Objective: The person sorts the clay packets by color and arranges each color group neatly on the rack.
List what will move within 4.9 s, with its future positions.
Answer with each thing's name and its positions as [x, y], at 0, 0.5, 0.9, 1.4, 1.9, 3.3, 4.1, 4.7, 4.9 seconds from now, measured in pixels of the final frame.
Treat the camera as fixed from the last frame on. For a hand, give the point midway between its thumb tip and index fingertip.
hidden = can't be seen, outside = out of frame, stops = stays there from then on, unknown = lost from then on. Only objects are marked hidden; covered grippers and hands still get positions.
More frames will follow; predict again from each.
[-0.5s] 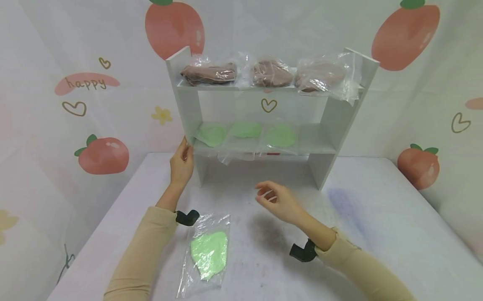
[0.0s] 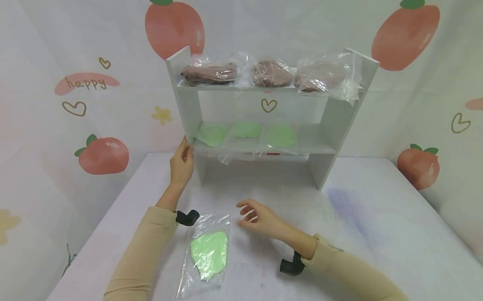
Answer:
green clay packet in clear plastic bag: [208, 254] [208, 254] [208, 254] [208, 254] [212, 248] [235, 223] [254, 203] [268, 194] [274, 189]
right hand: [234, 217] [226, 229] [221, 233] [221, 237] [224, 231] [241, 210] [263, 192] [280, 181] [286, 176]

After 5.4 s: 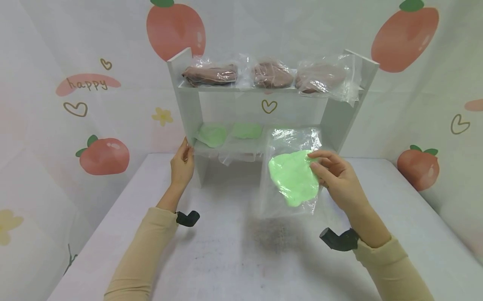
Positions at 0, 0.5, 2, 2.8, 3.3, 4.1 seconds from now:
green clay packet in clear plastic bag: [294, 175] [319, 160] [312, 146] stops
right hand: [309, 163] [339, 147] [323, 136] [321, 140] [321, 146] [319, 152]

